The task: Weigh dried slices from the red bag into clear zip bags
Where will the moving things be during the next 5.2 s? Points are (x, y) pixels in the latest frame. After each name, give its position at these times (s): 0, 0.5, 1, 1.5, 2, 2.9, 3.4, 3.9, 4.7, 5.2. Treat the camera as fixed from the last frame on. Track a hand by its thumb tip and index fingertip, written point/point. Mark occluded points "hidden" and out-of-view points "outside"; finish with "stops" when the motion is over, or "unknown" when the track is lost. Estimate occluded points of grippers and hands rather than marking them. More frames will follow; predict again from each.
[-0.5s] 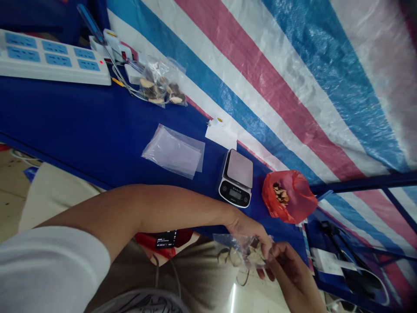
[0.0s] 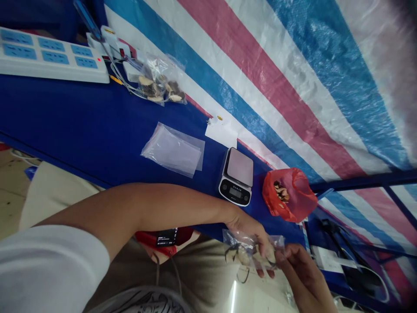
clear zip bag with dried slices: (251, 250) (273, 245) (274, 195) (263, 169) (262, 163) (252, 170) stops
left hand: (268, 262)/(272, 263) (273, 240)/(279, 236) (245, 156)/(247, 154) (228, 138)/(230, 138) (228, 139)/(231, 140) (231, 143)/(232, 144) (231, 144)/(233, 146) (232, 144)/(231, 143) (225, 149)/(220, 148) (226, 149)/(220, 149)
right hand: (278, 254)/(282, 262) (300, 247)/(301, 252) (303, 200)/(307, 206) (284, 161)/(292, 164) (287, 149)/(296, 153) unknown

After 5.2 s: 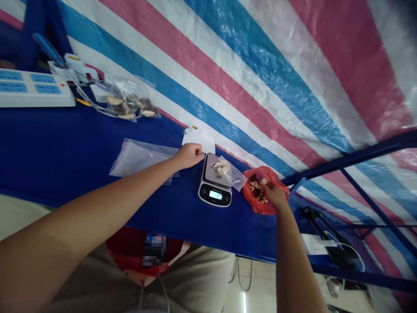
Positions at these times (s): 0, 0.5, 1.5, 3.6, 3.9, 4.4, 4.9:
right hand: (264, 183)/(262, 187) (266, 185)/(265, 186) (265, 193)/(261, 191) (245, 200)/(246, 202) (243, 201)/(244, 202) (241, 201)/(243, 201) (243, 204)/(247, 202)

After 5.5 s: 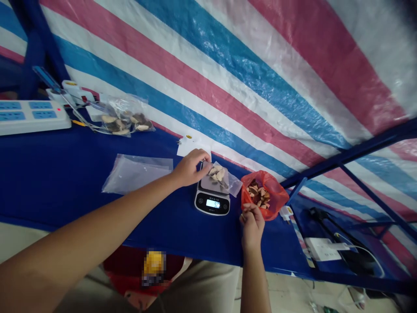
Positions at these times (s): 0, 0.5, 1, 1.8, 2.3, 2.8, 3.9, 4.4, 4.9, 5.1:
dried slice: (245, 210) (241, 194) (236, 191) (237, 191) hidden hidden hidden hidden hidden hidden
left hand: (209, 166)/(209, 165) (217, 181)/(226, 178) (216, 184)/(227, 181) (215, 182)/(227, 178) (199, 156)/(202, 157) (198, 158)/(202, 159) (208, 170)/(210, 169) (199, 156)/(200, 156) (195, 155)/(197, 154) (196, 156)/(197, 154)
right hand: (246, 210)/(246, 206) (239, 195)/(239, 191) (228, 188)/(225, 184) (239, 197)/(241, 199) (263, 191)/(261, 193) (255, 181)/(258, 185) (228, 187)/(235, 187) (243, 204)/(242, 208) (237, 207)/(237, 209) (238, 208)/(236, 209)

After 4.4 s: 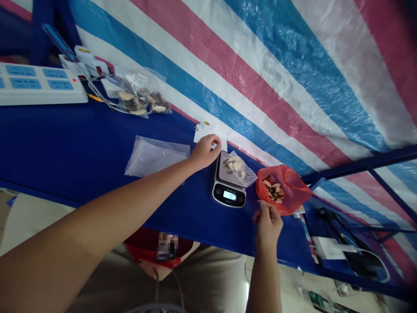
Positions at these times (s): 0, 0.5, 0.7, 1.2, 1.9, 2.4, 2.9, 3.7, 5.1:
clear zip bag with dried slices: (238, 168) (238, 168) (238, 168) (238, 168) (248, 171) (237, 172) stops
right hand: (261, 200)/(259, 204) (254, 202)/(251, 203) (254, 203)/(251, 203) (256, 189)/(256, 183) (270, 155)/(263, 160) (252, 211)/(249, 216) (248, 210)/(244, 217) (248, 210)/(243, 217) (227, 122)/(215, 114)

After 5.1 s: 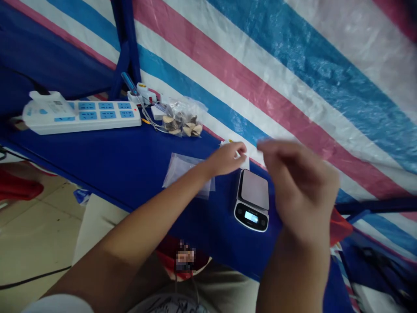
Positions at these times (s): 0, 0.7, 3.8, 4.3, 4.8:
empty clear zip bag: hidden (189, 178) (260, 285) (257, 287) (256, 284)
right hand: (265, 160)/(255, 154) (266, 250)/(260, 244) unknown

